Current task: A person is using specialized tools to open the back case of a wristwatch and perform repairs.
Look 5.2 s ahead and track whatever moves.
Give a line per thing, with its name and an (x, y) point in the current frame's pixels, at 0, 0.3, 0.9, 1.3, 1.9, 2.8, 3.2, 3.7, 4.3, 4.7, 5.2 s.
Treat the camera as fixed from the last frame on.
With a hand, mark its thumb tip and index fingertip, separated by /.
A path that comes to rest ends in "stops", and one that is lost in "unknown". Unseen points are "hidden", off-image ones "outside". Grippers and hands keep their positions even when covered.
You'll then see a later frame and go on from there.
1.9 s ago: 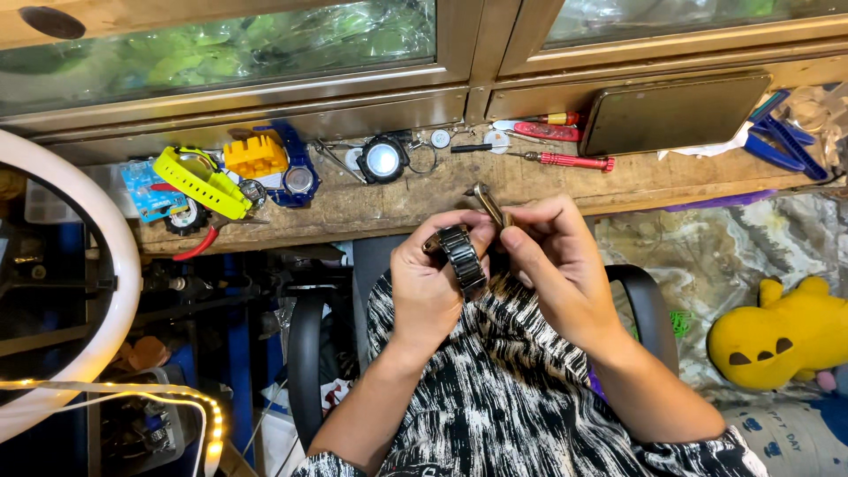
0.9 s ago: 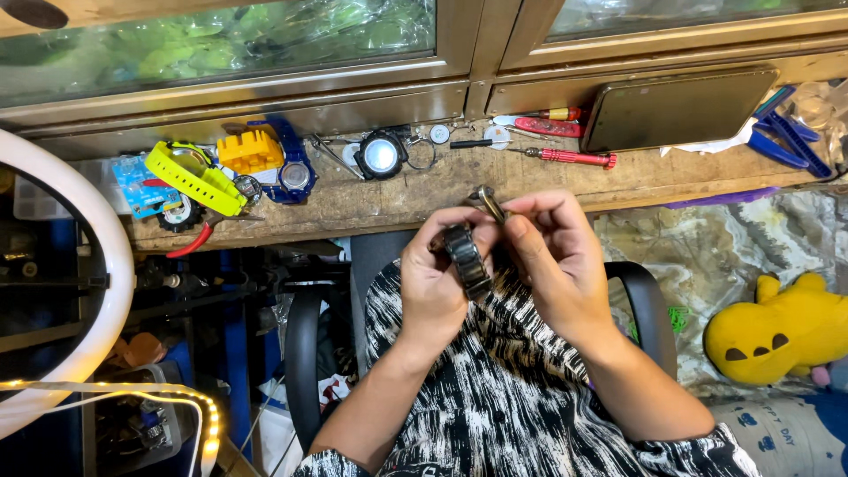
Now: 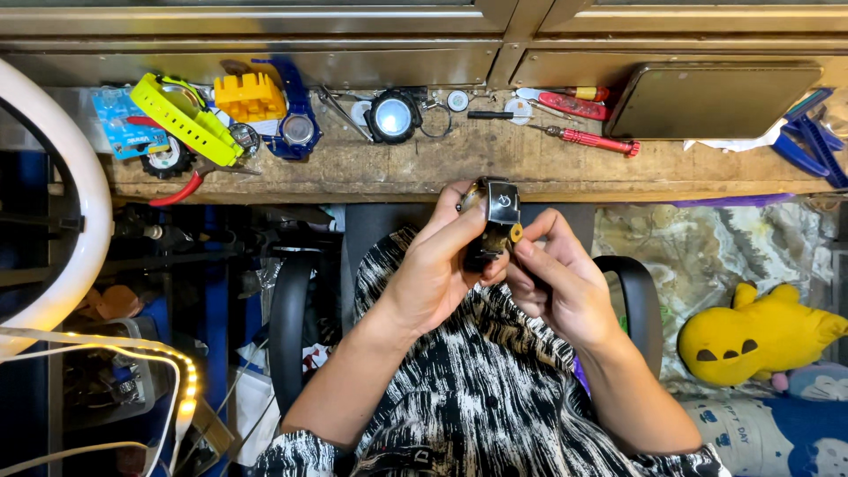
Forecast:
black and gold metal wristwatch: (493, 219) (495, 219) (521, 237) (522, 238) (521, 239) (521, 252) (517, 256) (513, 279) (449, 223) (516, 210) (505, 180)
metal case opener wrench: (515, 235) (517, 234) (520, 234) (515, 238) (514, 236) (507, 243) (502, 248) (564, 274) (545, 161) (571, 137) (571, 137)
left hand: (483, 210)/(487, 192) (485, 209)/(490, 191) (534, 251)/(519, 197) (535, 258)/(518, 200) (525, 255)/(516, 204) (517, 255)/(510, 218) (513, 258)/(509, 226) (525, 274)/(510, 267) (466, 208)/(474, 195) (505, 208)/(517, 170) (493, 181)/(503, 168)
right hand: (525, 246)/(521, 238) (527, 245)/(528, 235) (531, 251)/(522, 257) (517, 254)/(507, 258) (508, 264)/(496, 262) (490, 273)/(479, 261) (514, 264)/(503, 248) (542, 294)/(568, 267) (549, 172)/(568, 167) (555, 165)/(554, 137) (519, 174)/(518, 157)

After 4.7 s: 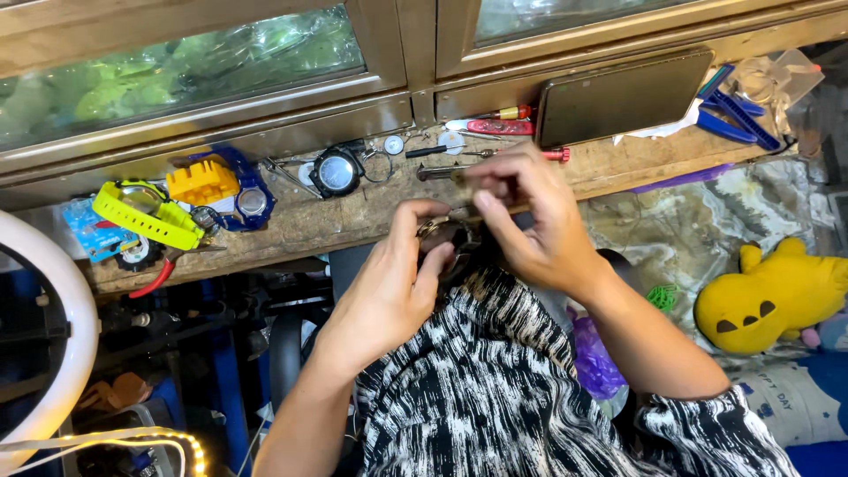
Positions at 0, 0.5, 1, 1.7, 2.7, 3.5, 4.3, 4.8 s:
black and gold metal wristwatch: (450, 241) (435, 216) (431, 210) (425, 197) (421, 206) (416, 203) (414, 194) (421, 198)
left hand: (440, 242)/(444, 204) (425, 219)/(434, 203) (438, 220)/(417, 224) (412, 215)/(417, 202) (418, 210)/(408, 208) (402, 213)/(408, 212) (396, 205)/(404, 197) (413, 212)/(410, 208)
right hand: (476, 194)/(469, 169) (444, 209)/(439, 194) (419, 214)/(439, 203) (421, 200)/(432, 185) (409, 213)/(424, 193) (415, 210)/(425, 190) (418, 198)/(418, 177) (411, 208)/(424, 188)

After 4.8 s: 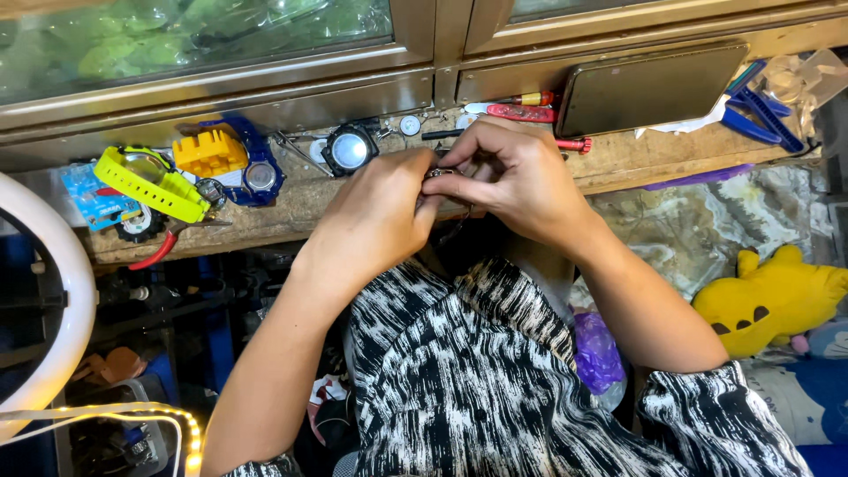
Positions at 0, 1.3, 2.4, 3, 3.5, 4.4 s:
black and gold metal wristwatch: (440, 178) (439, 180) (430, 139) (415, 153) (442, 226) (445, 224)
left hand: (430, 191)/(426, 187) (441, 186)/(418, 174) (405, 145)/(412, 144) (395, 163)/(412, 184) (405, 251)/(428, 244) (415, 260)/(406, 209)
right hand: (429, 187)/(444, 167) (428, 187)/(436, 163) (447, 132)/(448, 113) (452, 147)/(439, 132) (505, 230)/(510, 223) (527, 223)/(552, 181)

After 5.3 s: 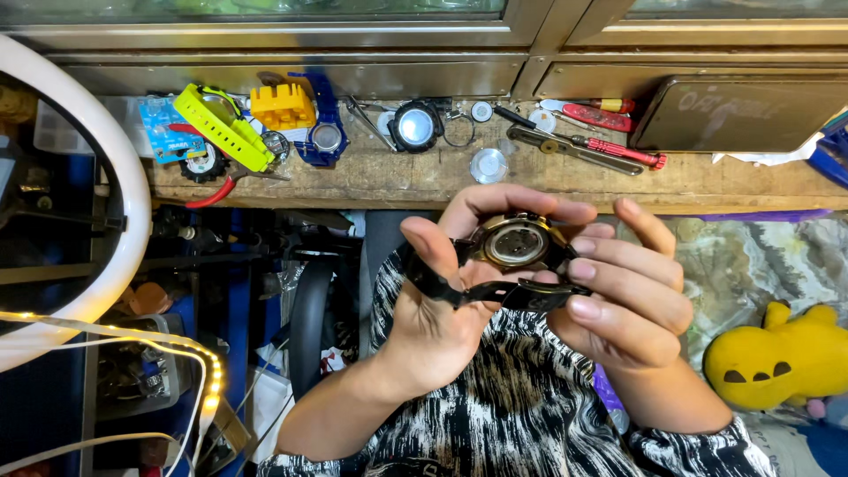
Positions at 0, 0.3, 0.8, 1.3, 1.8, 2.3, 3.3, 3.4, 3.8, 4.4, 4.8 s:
black and gold metal wristwatch: (514, 254) (513, 253) (507, 241) (542, 227) (548, 242) (550, 248) (528, 246) (517, 252) (511, 267) (515, 263) (520, 258)
left hand: (413, 224)/(548, 211) (424, 240)/(539, 207) (544, 263)/(518, 183) (501, 221)/(516, 175) (503, 234)/(549, 175) (501, 249)/(549, 177) (522, 248)/(540, 176) (521, 241)/(542, 181) (522, 249)/(546, 215) (518, 252)/(550, 209) (523, 247)/(550, 207)
right hand: (551, 293)/(583, 308) (549, 285)/(588, 302) (527, 307)/(562, 252) (608, 261)/(636, 221) (620, 300)/(660, 258) (620, 314)/(661, 271) (591, 344)/(607, 298) (550, 368)/(558, 324) (535, 377)/(533, 361) (537, 377)/(529, 352) (549, 382)/(548, 344)

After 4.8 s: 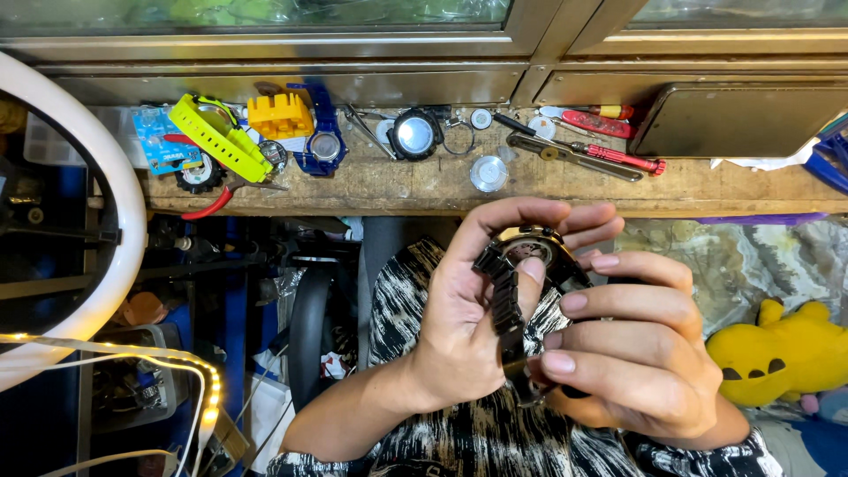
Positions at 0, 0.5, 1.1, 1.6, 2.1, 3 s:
black and gold metal wristwatch: (527, 274) (547, 249) (550, 227) (526, 219) (532, 220) (536, 223)
left hand: (532, 265)/(557, 223) (521, 244)/(547, 192) (506, 227)/(551, 177) (500, 239)/(522, 177) (473, 225)/(510, 176) (512, 242)/(528, 178)
right hand: (558, 400)/(556, 361) (585, 311)/(605, 266) (606, 253)/(627, 213) (573, 242)/(577, 195) (610, 204)/(576, 182) (654, 217)/(629, 217)

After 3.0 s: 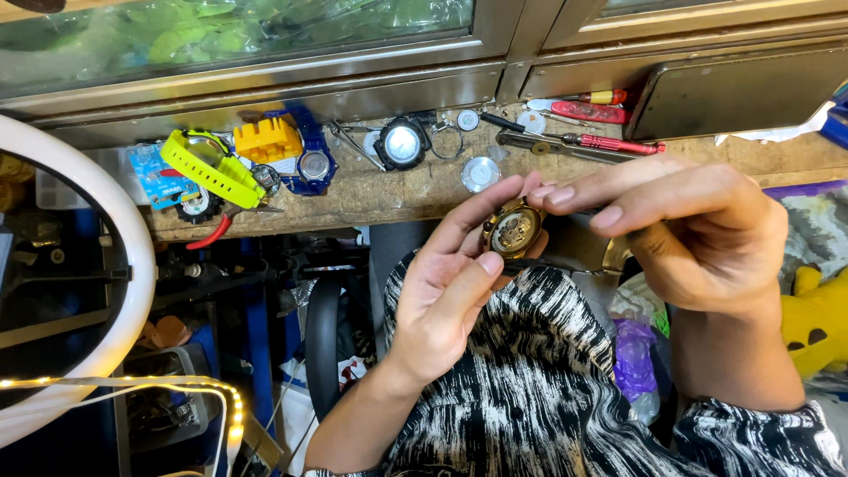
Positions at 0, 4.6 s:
black and gold metal wristwatch: (519, 233) (556, 288)
left hand: (497, 255)/(512, 185) (541, 282)/(560, 226)
right hand: (637, 222)/(613, 222) (768, 289)/(686, 253)

